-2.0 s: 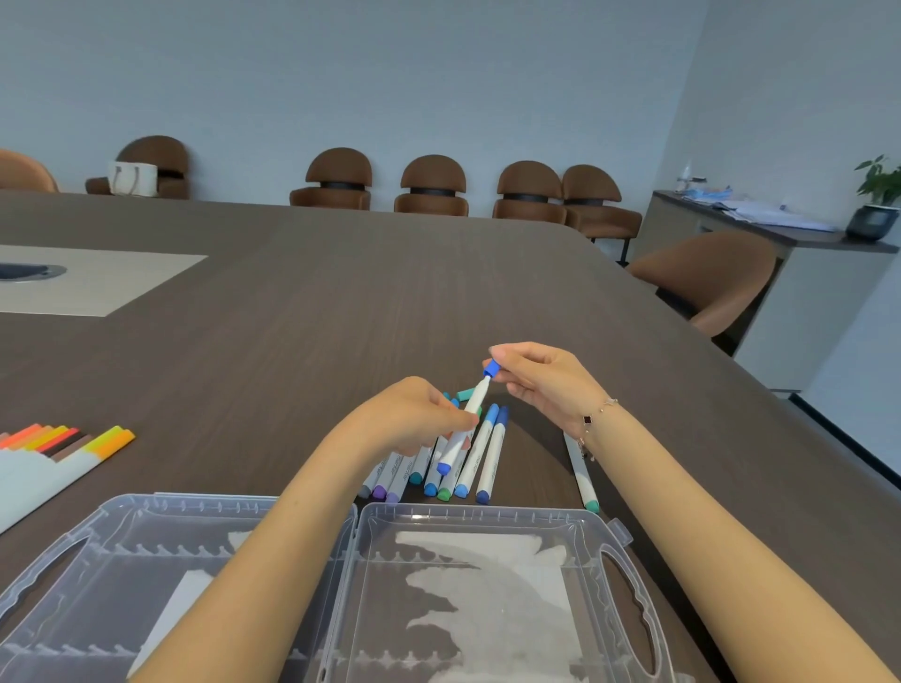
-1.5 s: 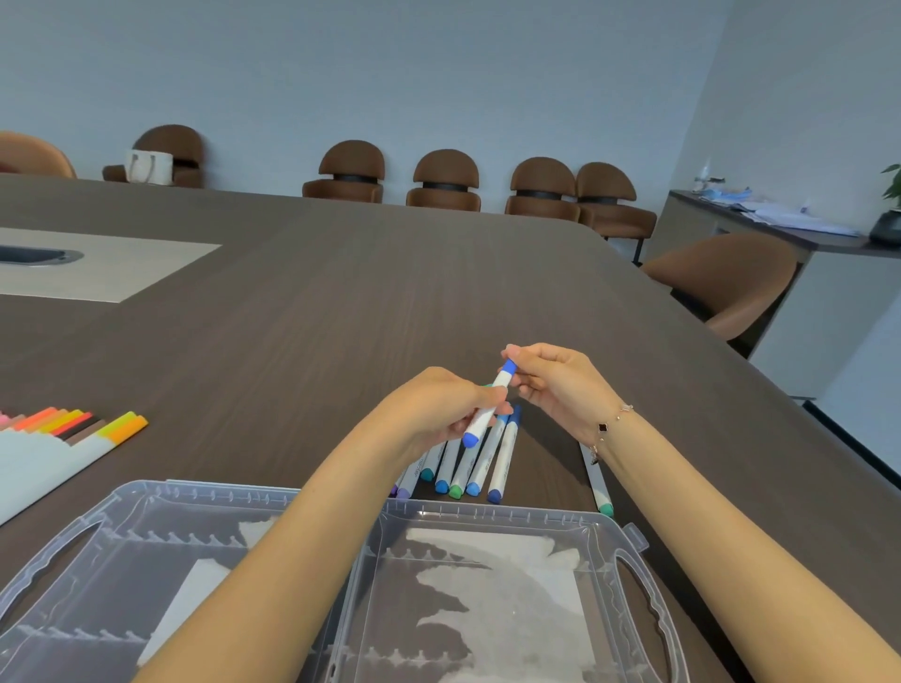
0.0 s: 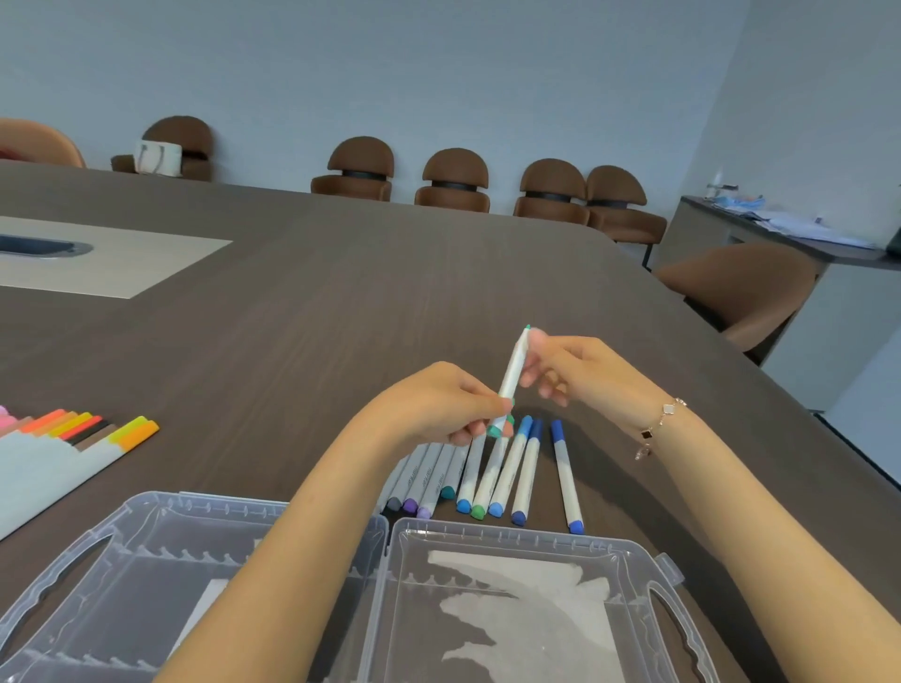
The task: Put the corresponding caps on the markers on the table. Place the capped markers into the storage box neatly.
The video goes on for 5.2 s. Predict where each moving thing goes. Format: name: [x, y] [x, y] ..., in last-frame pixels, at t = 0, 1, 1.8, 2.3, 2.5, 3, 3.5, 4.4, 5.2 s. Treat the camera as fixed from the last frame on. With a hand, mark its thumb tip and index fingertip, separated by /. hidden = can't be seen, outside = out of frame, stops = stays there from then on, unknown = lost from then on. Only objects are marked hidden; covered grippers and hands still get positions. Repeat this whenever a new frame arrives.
white marker with teal end: [510, 382] [496, 402] [503, 412] [517, 403] [525, 389] [591, 466] stops
teal marker cap: hidden [569, 367] [528, 368] [540, 360] [552, 337] [578, 423] stops
left hand: [509, 397]/[508, 419] [511, 405]/[494, 438] [517, 407]/[513, 426] [528, 403]/[519, 418] [539, 388]/[532, 416] [290, 275]/[306, 300] outside outside outside
right hand: [527, 335]/[517, 373] [568, 363]/[553, 356] [530, 351]/[517, 354] [543, 345]/[530, 351] [555, 314]/[542, 319] [600, 409]/[599, 404] [580, 447]/[574, 422] [381, 460]/[339, 452] [391, 456]/[342, 456]

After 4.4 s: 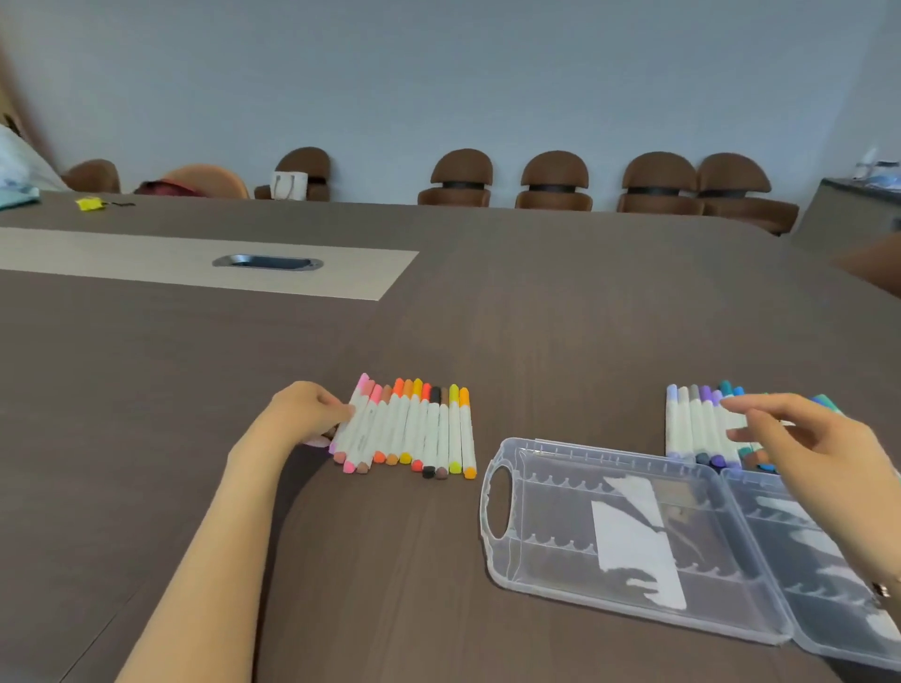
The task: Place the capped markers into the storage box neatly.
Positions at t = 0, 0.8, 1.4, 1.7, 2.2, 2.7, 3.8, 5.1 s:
light pink marker: [351, 408] [351, 408] [357, 411] [359, 407] [372, 395] [518, 481] [525, 506] [528, 517]
dusty rose marker: [355, 423] [355, 423] [355, 423] [355, 423] [355, 423] [355, 423] [355, 423] [409, 406]
left hand: [346, 409]/[346, 421] [367, 404]/[358, 408] [349, 404]/[343, 411] [346, 415]/[352, 427] [371, 397]/[367, 412] [530, 482]/[521, 486] [541, 508]/[505, 515] [383, 418]/[375, 435]
right hand: [753, 409]/[718, 402] [756, 407]/[722, 405] [718, 437]/[694, 429] [716, 438]/[695, 428] [719, 437]/[697, 420] [607, 458]/[577, 429] [559, 486]/[513, 451] [561, 473]/[524, 452]

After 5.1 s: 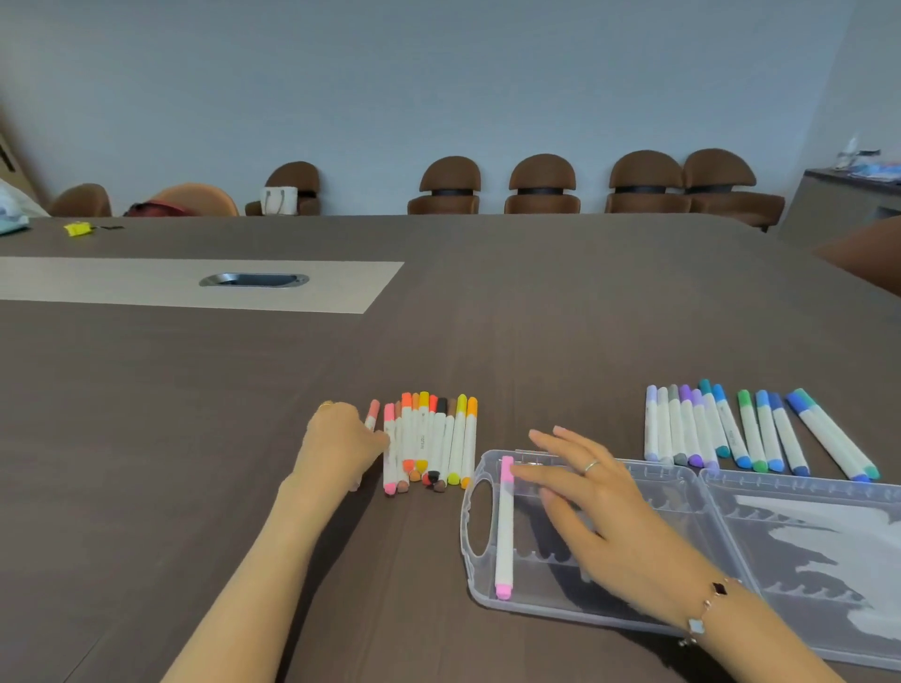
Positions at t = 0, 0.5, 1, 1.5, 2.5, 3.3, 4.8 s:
hot pink marker: [390, 449] [387, 454] [400, 444] [542, 524] [525, 530] stops
dusty rose marker: [369, 427] [374, 431] [374, 431] [374, 431] [374, 431] [461, 440] [541, 529]
left hand: [365, 433]/[357, 451] [389, 422]/[363, 437] [404, 428]/[387, 453] [548, 482]/[539, 497] [538, 519]/[499, 510] [463, 420]/[457, 443] [407, 409]/[401, 408]
right hand: [535, 483]/[497, 464] [566, 465]/[533, 453] [570, 457]/[543, 446] [535, 463]/[531, 435] [514, 500]/[502, 470] [593, 440]/[577, 421] [533, 485]/[532, 463]

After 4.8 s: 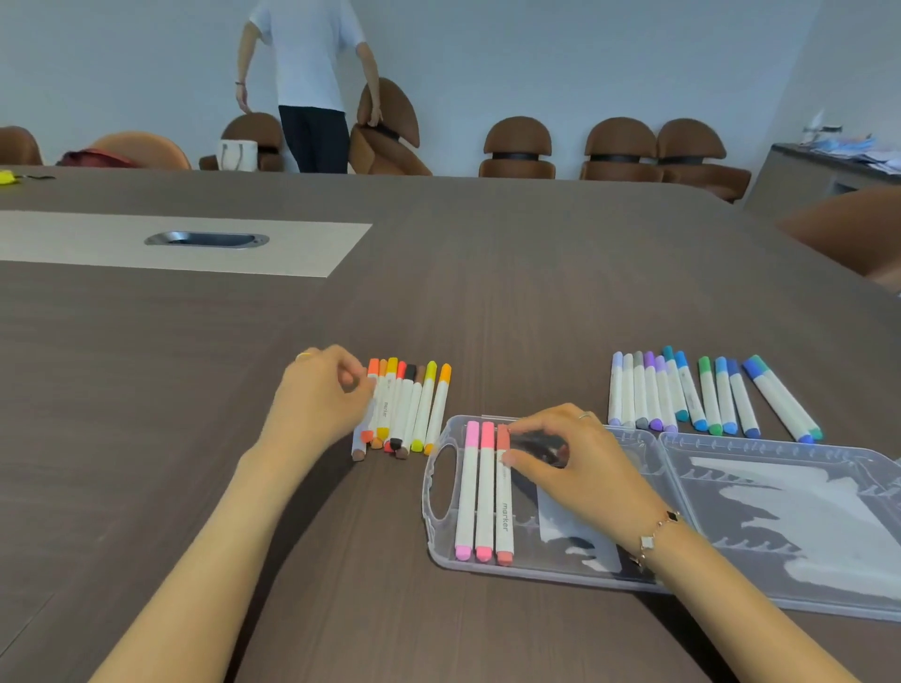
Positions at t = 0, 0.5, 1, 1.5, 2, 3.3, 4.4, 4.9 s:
bright orange marker: [370, 394] [370, 394] [370, 394] [362, 404] [513, 457] [356, 400] [522, 494] [519, 497]
tan marker: [360, 434] [362, 388] [360, 382] [347, 421] stops
left hand: [371, 375]/[364, 375] [388, 389]/[369, 384] [372, 391]/[350, 393] [365, 399]/[341, 419] [517, 443]/[501, 473] [357, 393]/[351, 407] [537, 487]/[509, 487] [554, 492]/[513, 482]
right hand: [498, 450]/[497, 428] [548, 427]/[540, 410] [557, 425]/[544, 408] [558, 425]/[546, 410] [538, 411]/[532, 389] [547, 400]/[533, 380] [533, 439]/[527, 411] [513, 455]/[508, 425]

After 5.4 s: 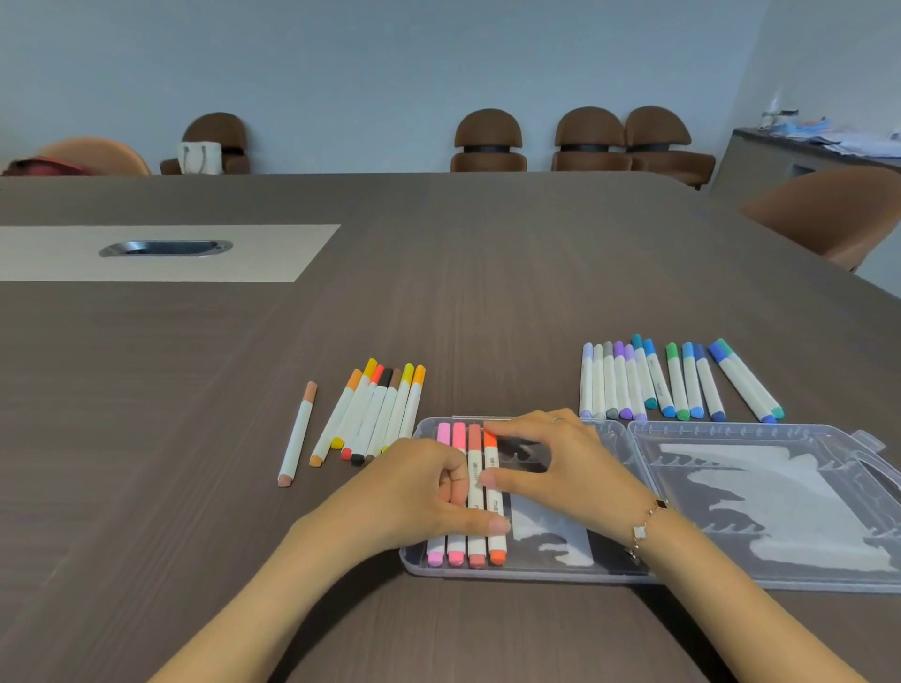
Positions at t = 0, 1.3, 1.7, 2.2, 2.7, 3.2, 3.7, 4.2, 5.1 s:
red marker: [363, 411] [360, 398] [515, 477] [510, 493] stops
lime yellow marker: [398, 406] [398, 406] [398, 406] [398, 406] [398, 406] [398, 406] [398, 406] [386, 411] [532, 491]
left hand: [506, 515]/[461, 504] [354, 410]/[344, 423] [526, 481]/[518, 494] [532, 497]/[485, 503] [531, 500]/[491, 506] [361, 372]/[346, 381] [351, 389]/[343, 392] [388, 414]/[369, 429] [562, 515]/[515, 519]
right hand: [482, 474]/[472, 418] [524, 418]/[510, 393] [518, 410]/[515, 390] [492, 442]/[490, 407] [493, 458]/[497, 418] [493, 458]/[499, 413] [510, 441]/[507, 408] [522, 432]/[515, 399] [512, 429]/[511, 411]

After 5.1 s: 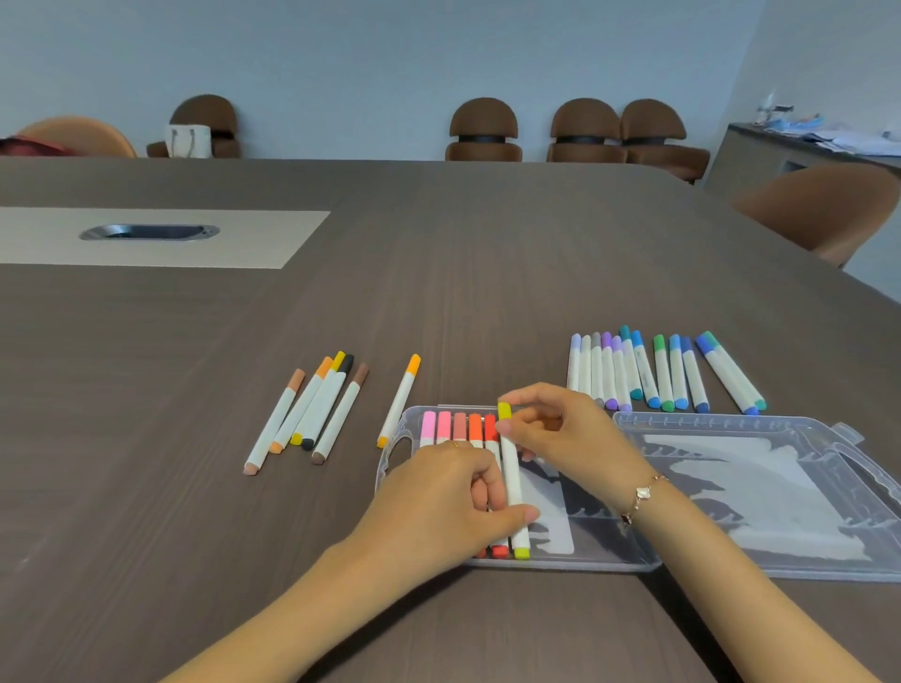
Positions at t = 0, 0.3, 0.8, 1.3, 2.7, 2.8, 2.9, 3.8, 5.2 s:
golden yellow marker: [318, 399] [318, 399] [318, 399] [322, 391] [533, 479] stops
amber orange marker: [400, 401] [400, 401] [400, 401] [400, 401] [400, 401] [400, 401] [400, 401] [454, 392] [547, 484]
left hand: [542, 503]/[496, 507] [538, 496]/[488, 506] [314, 363]/[303, 373] [328, 390]/[314, 399] [554, 490]/[491, 506] [556, 491]/[497, 509] [542, 479]/[492, 504] [452, 405]/[451, 405] [405, 381]/[412, 383]
right hand: [495, 418]/[495, 400] [493, 431]/[496, 400] [497, 419]/[498, 391] [526, 399]/[520, 380] [507, 427]/[511, 406] [504, 431]/[509, 404] [503, 429]/[509, 402] [543, 371]/[533, 354] [531, 420]/[533, 386]

